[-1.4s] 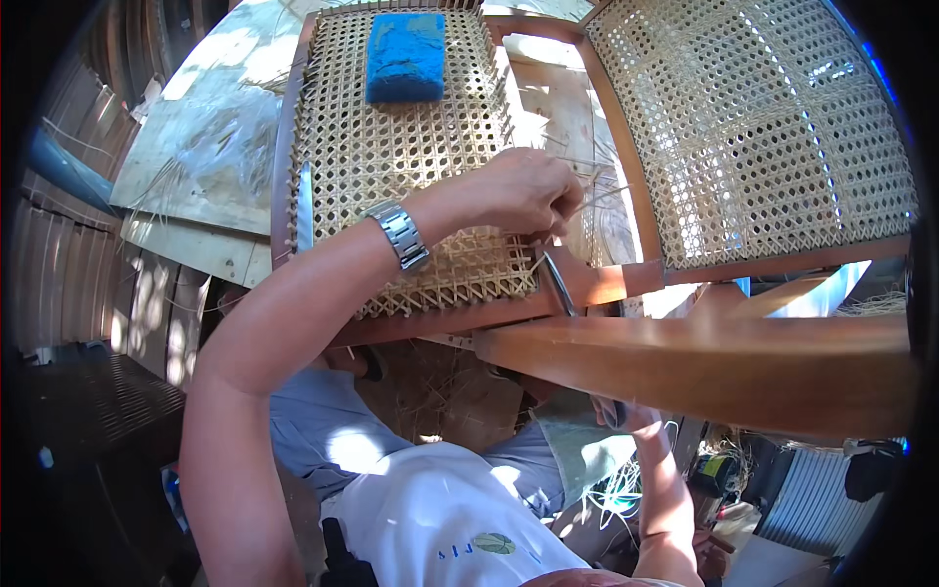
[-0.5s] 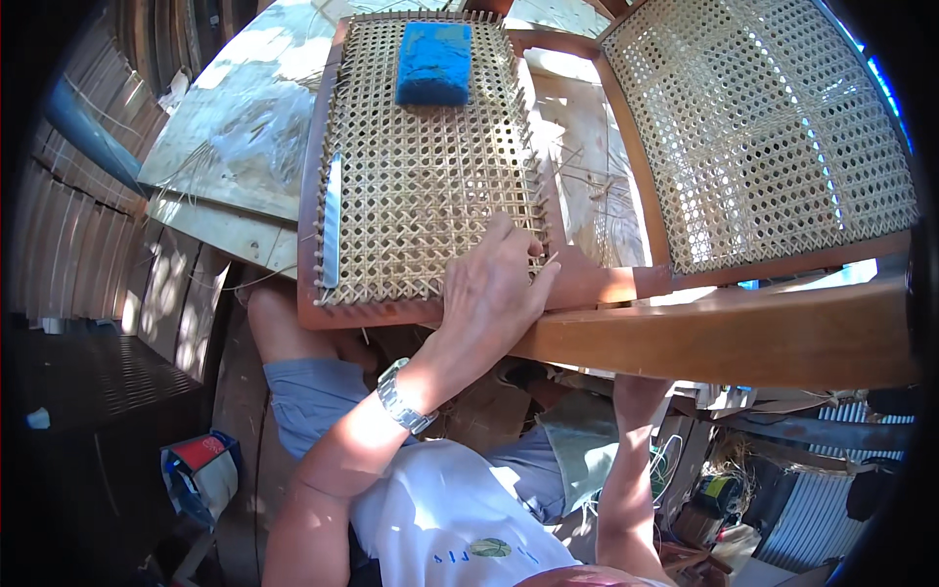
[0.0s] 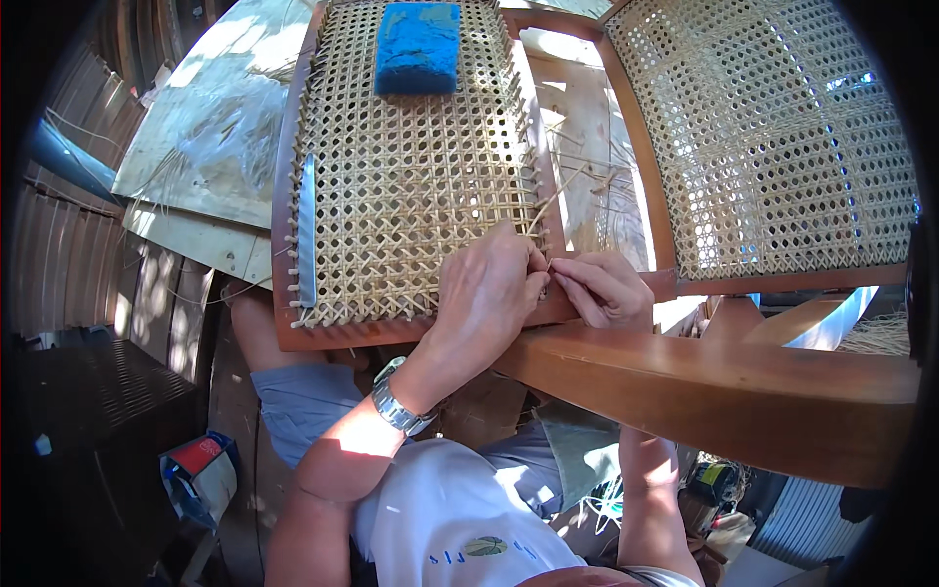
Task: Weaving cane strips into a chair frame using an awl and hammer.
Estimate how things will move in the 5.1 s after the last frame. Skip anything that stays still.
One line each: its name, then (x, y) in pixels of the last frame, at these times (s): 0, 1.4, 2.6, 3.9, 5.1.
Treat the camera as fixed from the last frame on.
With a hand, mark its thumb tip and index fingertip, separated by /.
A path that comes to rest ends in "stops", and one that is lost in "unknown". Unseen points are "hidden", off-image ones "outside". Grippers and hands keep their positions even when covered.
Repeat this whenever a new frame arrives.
left hand: (540, 275)/(527, 270) (529, 273)/(515, 262) (535, 270)/(520, 261) (524, 231)/(518, 232) (465, 286)/(487, 273)
right hand: (569, 277)/(563, 259) (561, 271)/(561, 260) (558, 254)/(562, 251) (573, 229)/(565, 217) (580, 230)/(567, 217)

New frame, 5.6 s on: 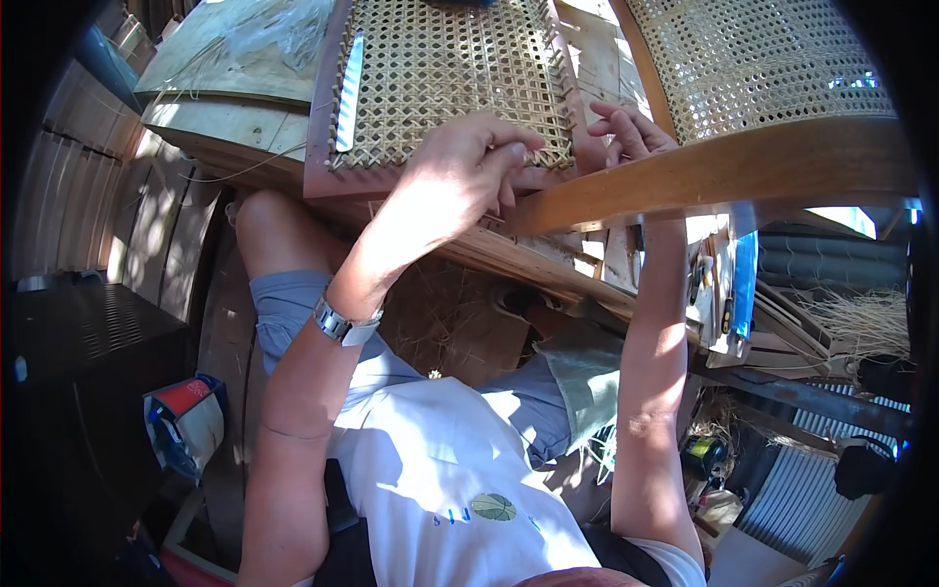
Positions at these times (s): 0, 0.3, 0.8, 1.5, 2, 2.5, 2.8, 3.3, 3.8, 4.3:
left hand: (524, 160)/(535, 162) (554, 129)/(540, 119) (558, 150)/(547, 141) (554, 154)/(544, 150) (556, 156)/(544, 150) (555, 151)/(543, 147) (540, 151)/(533, 147) (554, 123)/(547, 121) (546, 104)/(538, 111) (550, 109)/(543, 121)
right hand: (604, 113)/(594, 102) (578, 128)/(576, 121) (569, 127)/(570, 117) (578, 146)/(578, 135) (587, 162)/(587, 147) (587, 156)/(586, 147) (565, 154)/(563, 136) (685, 244)/(685, 232) (712, 287)/(716, 280) (722, 343)/(727, 339)

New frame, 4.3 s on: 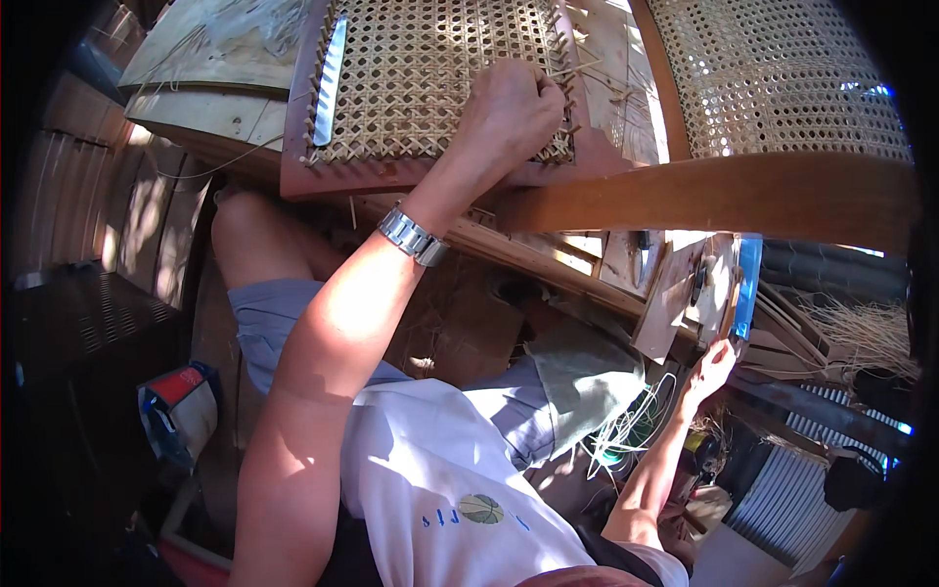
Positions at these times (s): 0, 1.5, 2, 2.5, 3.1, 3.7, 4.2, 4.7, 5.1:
black-handled awl: (646, 236) (646, 236) (646, 236) (646, 236) (646, 236) (661, 256) (655, 187) (624, 170) (652, 145)
short cane strip: (569, 72) hidden (512, 318) (498, 388) (499, 350) (459, 164) (493, 165) (520, 166) (538, 168)
left hand: (550, 95)/(542, 108) (507, 70)/(538, 57) (458, 376)/(487, 363) (433, 429)/(460, 416) (483, 362)/(491, 332) (463, 161)/(449, 162) (526, 136)/(516, 143) (515, 143)/(506, 150) (516, 146)/(501, 151)
right hand: (720, 344)/(726, 340) (715, 336)/(723, 330) (609, 319)/(598, 298) (548, 375)/(518, 350) (499, 360)/(493, 343) (675, 276)/(673, 268) (653, 226)/(651, 201) (638, 199)/(636, 165) (672, 134)/(672, 128)

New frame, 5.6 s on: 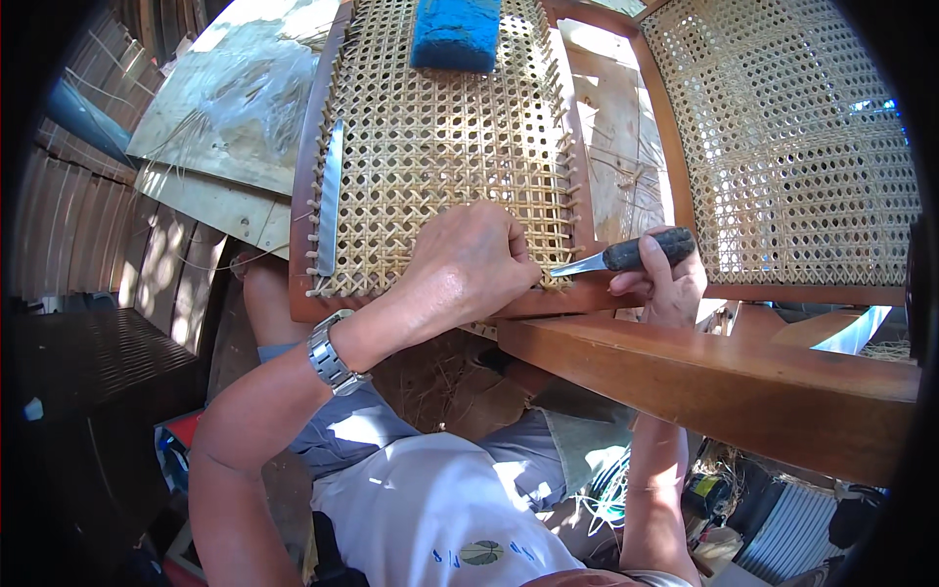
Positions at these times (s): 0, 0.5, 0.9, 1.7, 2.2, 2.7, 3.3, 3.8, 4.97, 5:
black-handled awl: (628, 254) (635, 249) (628, 240) (622, 262) (652, 249) (627, 250) (670, 222) (671, 257) (645, 256) (645, 255)
short cane strip: (543, 286) (547, 284) (550, 283) (566, 266) (580, 257) (542, 291) (573, 247) (598, 211) (532, 282) (533, 282)
left hand: (517, 265)/(507, 268) (520, 259)/(510, 265) (523, 262)/(509, 267) (541, 277)/(541, 261) (530, 307)/(527, 295) (528, 305)/(522, 294) (593, 242)/(586, 231) (594, 235)/(580, 231) (539, 251)/(513, 244) (538, 253)/(512, 246)
right hand: (647, 238)/(649, 233) (646, 233)/(651, 227) (637, 219)/(640, 219) (576, 262)/(580, 255) (619, 240)/(623, 235) (585, 255)/(582, 232) (620, 221)/(627, 220) (646, 212)/(632, 220) (654, 236)/(668, 239) (652, 234)/(666, 236)

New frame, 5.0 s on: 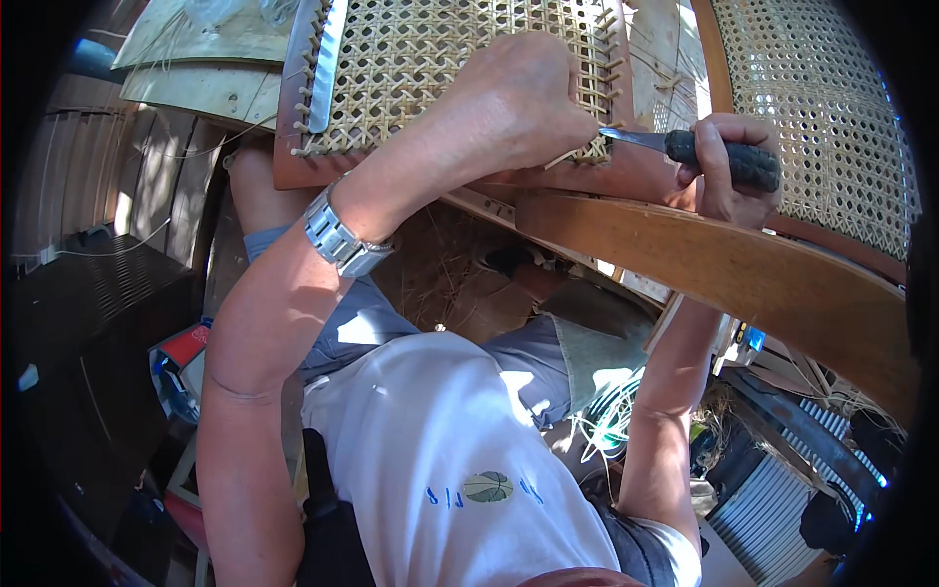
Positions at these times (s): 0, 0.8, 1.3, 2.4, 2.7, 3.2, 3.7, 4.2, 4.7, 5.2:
black-handled awl: (693, 150) (688, 140) (679, 141) (689, 146) (695, 104) (688, 108) (674, 108) (678, 103) (695, 155) (624, 134)
short cane strip: (565, 156) (565, 157) (568, 156) (626, 133) (624, 117) (620, 120) (613, 121) (600, 123) (585, 140) (575, 154)
left hand: (575, 121)/(543, 114) (575, 127)/(556, 118) (574, 116)/(558, 108) (590, 131)/(565, 120) (583, 127)/(560, 114) (590, 137)/(576, 118) (566, 170)/(559, 148) (531, 201)/(539, 178) (541, 195)/(534, 182) (566, 165)/(564, 156)
right hand: (705, 125)/(718, 133) (679, 115)/(697, 117) (692, 113)/(698, 125) (643, 132)/(651, 137) (653, 100)/(661, 101) (649, 99)/(650, 106) (626, 110)/(633, 107) (631, 97)/(637, 103) (662, 136)/(669, 130) (580, 157)/(574, 145)

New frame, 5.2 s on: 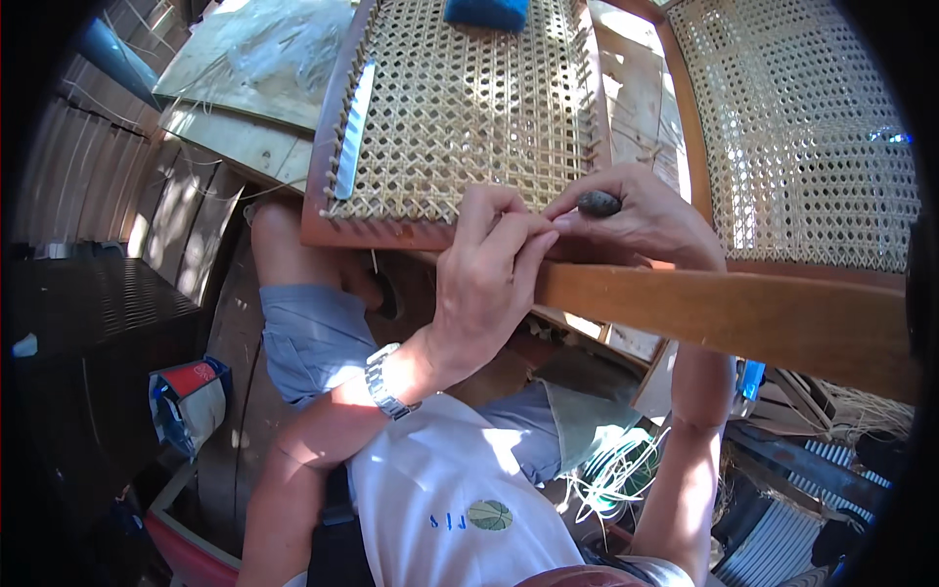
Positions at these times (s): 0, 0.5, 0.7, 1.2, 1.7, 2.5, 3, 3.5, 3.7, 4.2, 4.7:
black-handled awl: (597, 204) (594, 208) (598, 219) (577, 205) (572, 216) (658, 187) (642, 189) (651, 185) (648, 191) (644, 181) (639, 173)
short cane strip: (554, 225) (546, 236) (551, 238) (546, 232) (564, 217) (591, 195) (590, 197) (592, 199) (593, 197) (593, 195) (593, 188)
left hand: (545, 235)/(543, 227) (533, 250)/(538, 238) (537, 247)/(542, 237) (534, 249)/(532, 236) (531, 256)/(528, 218) (543, 231)/(539, 226) (549, 232)/(543, 225) (522, 243)/(548, 222) (515, 246)/(551, 224) (520, 266)/(544, 224) (531, 240)/(534, 215)
right hand: (558, 227)/(555, 217) (550, 242)/(556, 229) (562, 243)/(560, 224) (564, 232)/(572, 209) (555, 238)/(564, 212) (618, 182)/(619, 185) (616, 174)/(623, 185) (627, 168)/(632, 188) (620, 176)/(625, 192) (623, 167)/(629, 180) (616, 159)/(628, 177)

